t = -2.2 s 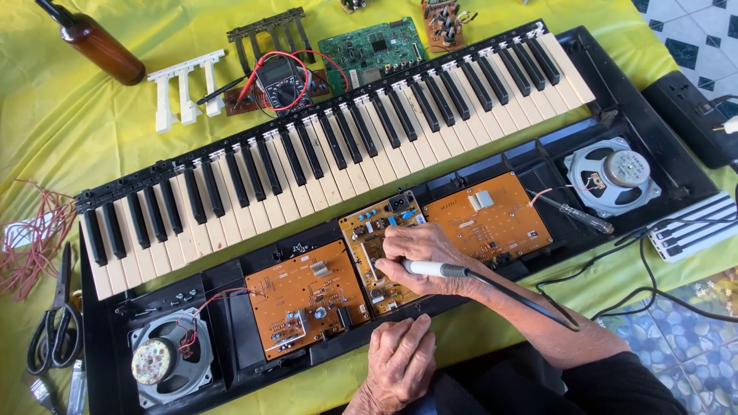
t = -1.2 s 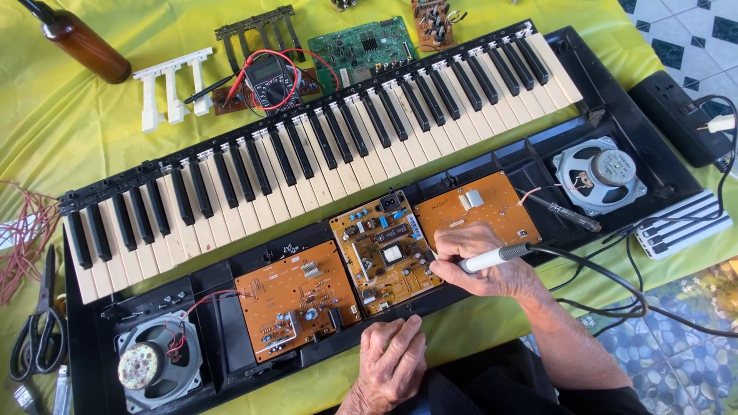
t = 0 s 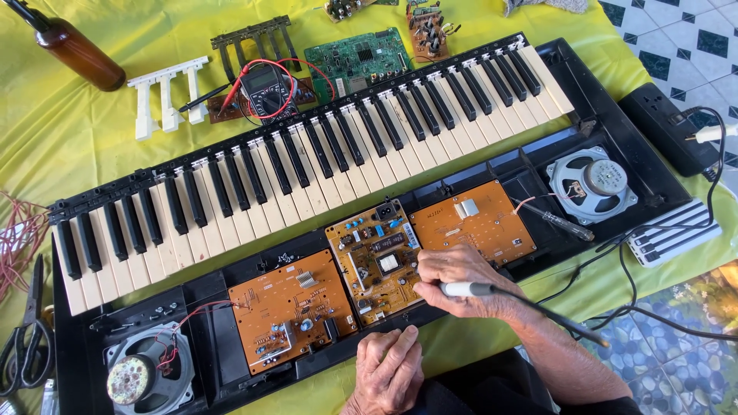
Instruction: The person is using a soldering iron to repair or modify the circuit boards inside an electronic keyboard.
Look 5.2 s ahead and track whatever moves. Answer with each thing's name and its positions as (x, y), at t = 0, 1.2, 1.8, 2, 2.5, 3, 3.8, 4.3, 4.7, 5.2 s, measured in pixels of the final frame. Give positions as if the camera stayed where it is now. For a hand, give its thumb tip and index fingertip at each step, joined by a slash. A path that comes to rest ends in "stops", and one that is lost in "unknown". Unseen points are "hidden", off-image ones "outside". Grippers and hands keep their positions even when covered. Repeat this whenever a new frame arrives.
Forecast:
white corded soldering iron: (458, 289) (479, 271) (458, 267) (453, 265) (464, 268) (458, 269) (444, 284) (424, 288) (415, 287) (402, 264)
right hand: (418, 283)/(439, 290) (431, 291)/(431, 267) (419, 289)/(420, 269) (418, 287)/(417, 269) (421, 288)/(427, 269) (419, 288)/(424, 274) (402, 305)/(404, 289) (389, 309)/(392, 294) (382, 308)/(388, 294) (361, 281)/(367, 269)

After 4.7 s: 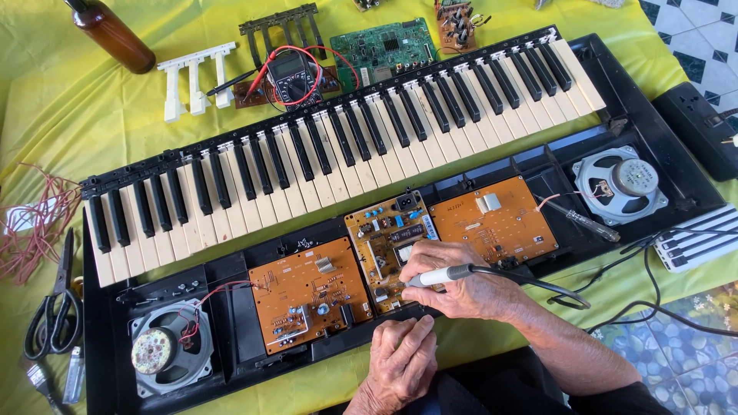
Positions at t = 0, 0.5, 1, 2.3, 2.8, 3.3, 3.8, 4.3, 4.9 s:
white corded soldering iron: (435, 277) (423, 252) (392, 236) (395, 235) (392, 235) (393, 239) (391, 240) (390, 248) (391, 258)
right hand: (400, 295)/(408, 282) (382, 267)/(388, 256) (362, 256)/(368, 238) (363, 252)/(371, 246) (364, 251)/(370, 247) (363, 252)/(372, 249) (364, 253)/(373, 253) (362, 262)/(372, 262) (363, 270)/(374, 269)

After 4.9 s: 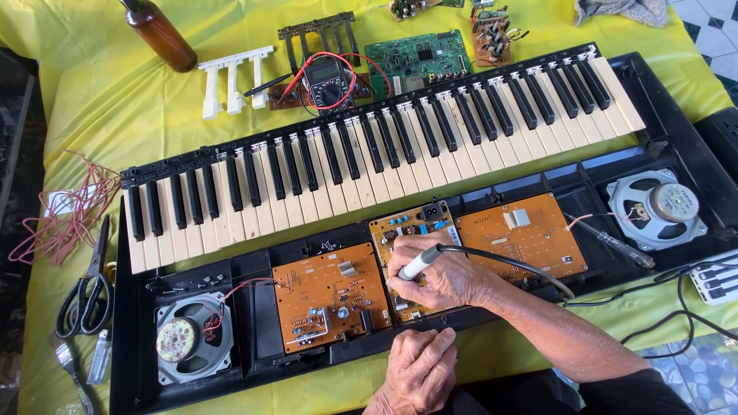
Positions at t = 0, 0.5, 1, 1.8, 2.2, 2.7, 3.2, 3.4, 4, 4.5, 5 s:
white corded soldering iron: (416, 266) (408, 272) (417, 269) (408, 272) (400, 259) (405, 262) (390, 274) (366, 279) (364, 276) (349, 276) (332, 280)
right hand: (387, 277)/(399, 277) (384, 282)/(399, 282) (392, 278)/(409, 284) (387, 282)/(403, 284) (384, 278)/(398, 278) (371, 277)/(381, 274) (363, 293)/(367, 282) (349, 296)/(357, 282) (352, 285)/(356, 268) (332, 297)/(330, 283) (321, 299)/(321, 284)

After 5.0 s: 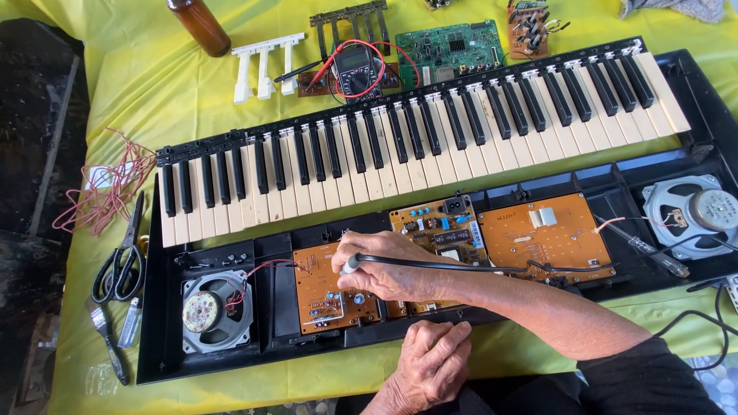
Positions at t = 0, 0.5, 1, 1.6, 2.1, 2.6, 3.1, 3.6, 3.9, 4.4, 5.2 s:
white corded soldering iron: (351, 265) (340, 270) (340, 269) (339, 250) (395, 199) (390, 202) (371, 233) (387, 205) (377, 221) (387, 224) (390, 227)
left hand: (462, 355)/(468, 344) (460, 355)/(469, 343) (458, 354)/(466, 343) (458, 355)/(466, 344) (458, 362)/(467, 343) (344, 265)/(336, 236) (339, 267)/(340, 246) (350, 264)/(350, 235) (337, 269)/(351, 237) (338, 270)/(348, 239) (346, 266)/(346, 241)
right hand: (339, 283)/(340, 268) (329, 288)/(339, 270) (328, 287)/(334, 271) (328, 270)/(335, 262) (362, 219)/(365, 213) (365, 221)/(370, 219) (355, 243)/(365, 236) (370, 222)/(377, 218) (365, 236)/(376, 229) (372, 243)/(383, 232) (373, 237)/(382, 229)

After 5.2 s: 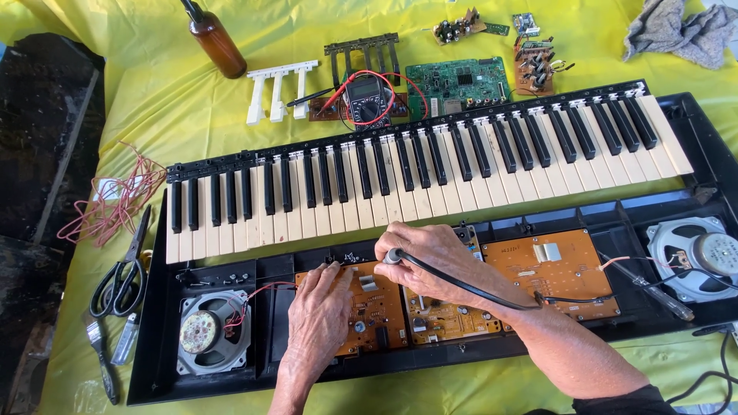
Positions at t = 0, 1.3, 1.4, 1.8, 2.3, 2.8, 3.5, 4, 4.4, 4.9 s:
white corded soldering iron: (393, 257) (425, 255) (423, 249) (354, 276) (352, 292) stops
left hand: (346, 292)/(348, 267) (329, 351)/(303, 325) (329, 349)/(302, 323) (328, 349)/(313, 327) (322, 348)/(314, 335) stops
right hand: (376, 267)/(386, 258) (390, 271)/(401, 278) (393, 269)/(408, 279) (368, 283)/(364, 271) (365, 297)/(355, 271) (370, 297)/(361, 282) stops

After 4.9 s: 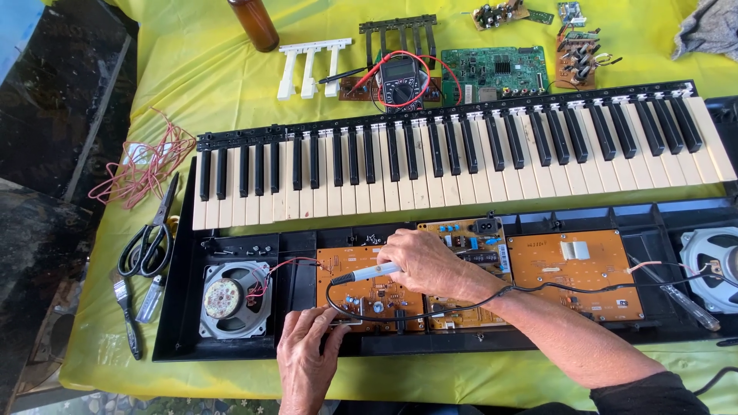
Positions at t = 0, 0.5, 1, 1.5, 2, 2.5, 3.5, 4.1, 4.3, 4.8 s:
white corded soldering iron: (372, 272) (373, 270) (374, 267) (373, 266) (375, 272) (381, 264) (446, 210) (423, 233) (422, 236) (420, 274)
left hand: (346, 324)/(337, 309) (346, 324)/(331, 304) (346, 325)/(332, 302) (347, 325)/(332, 302) (346, 326)/(333, 303) (346, 327)/(332, 302) (424, 352)/(391, 293) (426, 355)/(391, 299) stops
right hand: (389, 275)/(386, 267) (390, 271)/(390, 265) (388, 268)/(389, 261) (389, 268)/(390, 260) (387, 277)/(386, 265) (379, 272)/(380, 254) (422, 240)/(416, 228) (409, 263)/(406, 262) (407, 264)/(404, 263) (406, 287)/(403, 287)

